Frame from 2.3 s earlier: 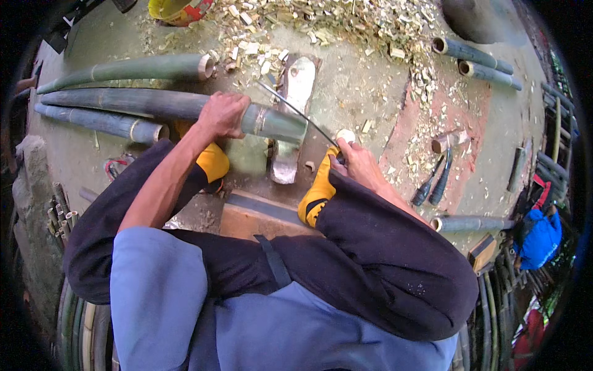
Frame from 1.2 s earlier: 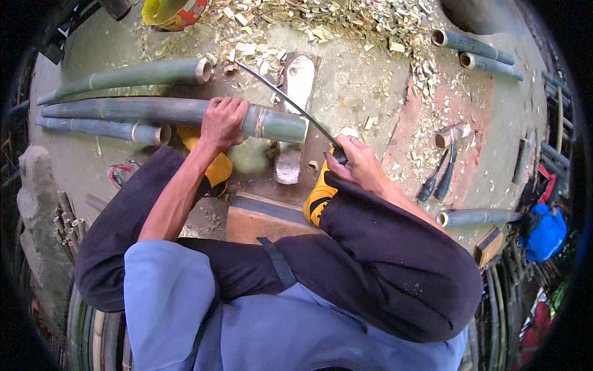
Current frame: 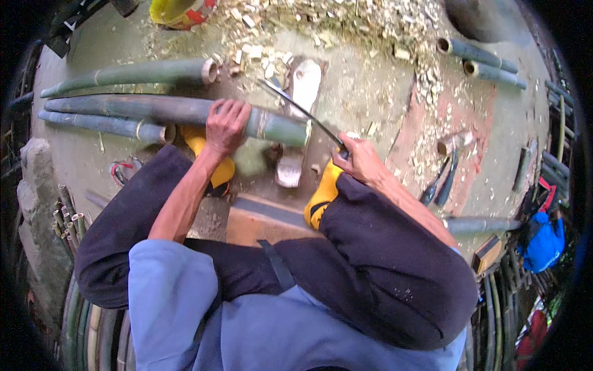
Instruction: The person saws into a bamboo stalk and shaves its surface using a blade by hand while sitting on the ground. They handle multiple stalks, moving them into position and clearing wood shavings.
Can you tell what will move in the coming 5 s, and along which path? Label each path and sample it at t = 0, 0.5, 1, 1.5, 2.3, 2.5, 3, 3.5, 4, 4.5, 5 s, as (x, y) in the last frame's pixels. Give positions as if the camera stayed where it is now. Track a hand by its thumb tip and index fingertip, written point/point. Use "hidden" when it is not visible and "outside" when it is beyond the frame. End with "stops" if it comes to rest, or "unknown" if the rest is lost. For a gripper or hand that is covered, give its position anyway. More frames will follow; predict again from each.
long-bladed machete: (307, 114) (318, 127) (303, 125) (307, 126) (304, 111) (311, 116) (297, 113) (318, 120) (299, 109) (306, 116) (309, 96)
left hand: (243, 118)/(249, 106) (240, 141)/(249, 111) (235, 127)/(247, 104) (244, 128)/(251, 108) (249, 124)/(256, 106) (250, 123)/(256, 104) (245, 136)/(251, 108) (247, 131)/(254, 105) (246, 127)/(252, 108) (249, 121)/(254, 104) (243, 135)/(251, 107)

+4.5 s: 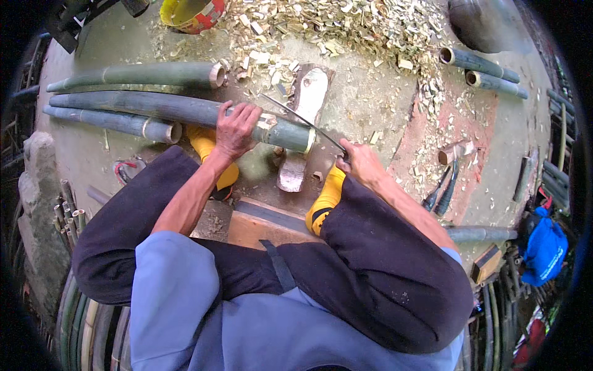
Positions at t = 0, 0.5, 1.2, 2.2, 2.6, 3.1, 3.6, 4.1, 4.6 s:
long-bladed machete: (308, 123) (310, 104) (320, 129) (304, 127) (309, 125) (313, 107) (307, 121) (304, 115) (310, 119)
left hand: (252, 127)/(257, 110) (246, 140)/(254, 114) (248, 131)/(256, 110) (247, 135)/(255, 113) stops

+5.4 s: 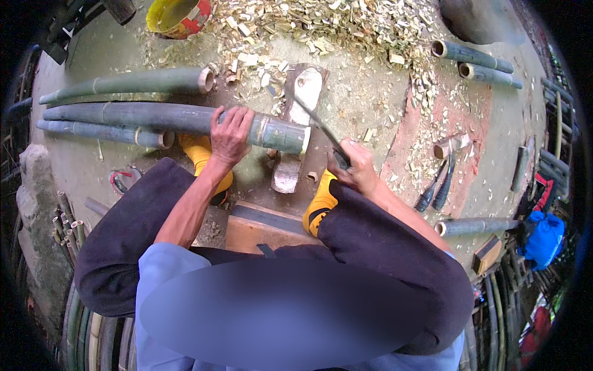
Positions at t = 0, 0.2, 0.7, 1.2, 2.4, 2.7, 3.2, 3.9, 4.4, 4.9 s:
thick dark green bamboo pole: (172, 116) (173, 117) (173, 116) (174, 118) (174, 118) (177, 116) (175, 118) (171, 119) (136, 113) (164, 117)
long-bladed machete: (316, 120) (301, 119) (305, 128) (303, 112) (310, 126) (315, 122) (314, 118) (430, 132) (416, 177) (416, 177)
left hand: (245, 136)/(250, 112) (243, 140)/(250, 109) (242, 141)/(248, 116) (241, 138)/(250, 115) (246, 133)/(250, 113) (245, 131)/(249, 112) (243, 128)/(248, 112) (190, 155)/(196, 124) (152, 159)/(144, 145) (127, 103)/(142, 95)
right hand: (329, 161)/(334, 148) (332, 162)/(338, 152) (332, 159)/(338, 151) (333, 163)/(335, 150) (334, 163)/(338, 151) (337, 160)/(338, 148) (335, 166)/(338, 154) (399, 162)/(416, 152) (270, 139)/(253, 102) (433, 181)/(435, 164)

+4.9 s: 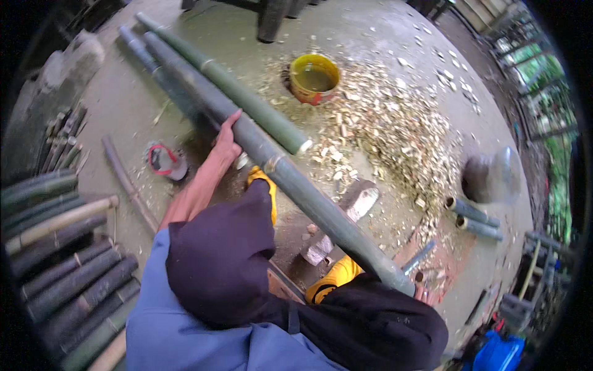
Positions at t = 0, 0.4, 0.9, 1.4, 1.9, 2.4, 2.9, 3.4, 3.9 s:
thick dark green bamboo pole: (259, 148) (290, 116) (355, 122) (441, 140) (344, 183) (283, 166) (268, 157) (259, 147) (258, 146)
long-bladed machete: (417, 259) (417, 259) (417, 259) (417, 259) (417, 259) (417, 259) (435, 260) (394, 207) (380, 216)
left hand: (237, 110)/(243, 114) (182, 55)/(215, 42) unknown
right hand: (412, 293)/(418, 281) (441, 248)/(460, 236) (556, 192)/(560, 174) unknown

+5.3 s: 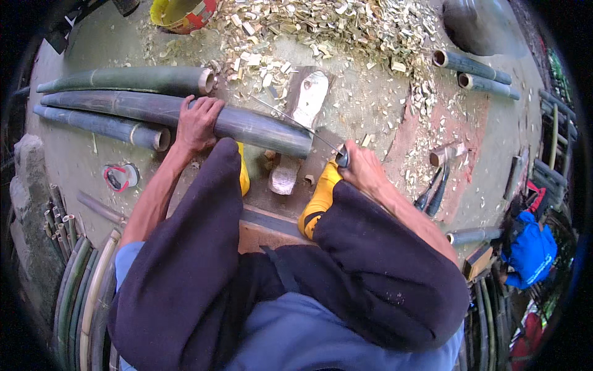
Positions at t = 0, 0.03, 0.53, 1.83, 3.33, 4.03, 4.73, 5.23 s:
long-bladed machete: (304, 127) (300, 127) (320, 134) (276, 114) (303, 122) (308, 119) (307, 111) (297, 94)
left hand: (218, 134)/(220, 103) (217, 134)/(219, 103) (219, 130)/(220, 102) (225, 125)/(231, 109) (228, 132)/(232, 107) (229, 116)/(237, 103) (227, 113)/(231, 99) (228, 120)/(231, 106)
right hand: (339, 167)/(345, 151) (340, 169)/(346, 153) (333, 166)/(344, 148) (335, 166)/(346, 152) (341, 165)/(349, 147) (344, 162)/(353, 147) (350, 162)/(355, 150) (342, 165)/(348, 148)

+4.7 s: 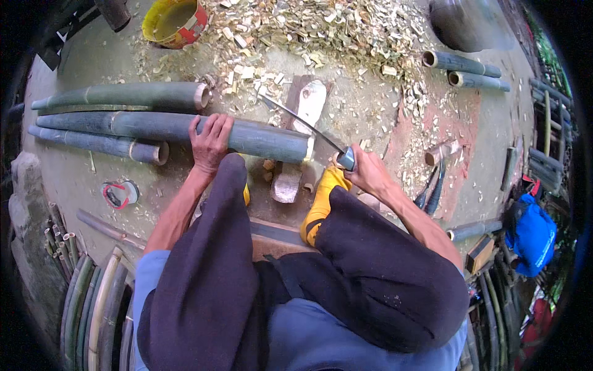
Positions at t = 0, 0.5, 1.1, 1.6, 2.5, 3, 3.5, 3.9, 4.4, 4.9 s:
long-bladed machete: (309, 126) (315, 114) (290, 120) (309, 130) (297, 107) (305, 131) (296, 115) (298, 131) (305, 116) (308, 132)
left hand: (224, 127)/(228, 113) (226, 134)/(229, 120) (223, 145)/(228, 121) (225, 130)/(230, 117) (234, 145)/(238, 123) (237, 128)/(242, 116) (236, 133)/(242, 118) (238, 132)/(244, 116) (236, 136)/(246, 119) (244, 133)/(249, 117)
right hand: (348, 169)/(352, 157) (341, 173)/(346, 156) (340, 179)/(344, 162) (349, 172)/(352, 158) (341, 178)/(345, 159) (346, 173)/(352, 160) (342, 179)/(346, 165) (344, 175)/(347, 160) (347, 180)/(350, 166) (352, 177)/(352, 163)

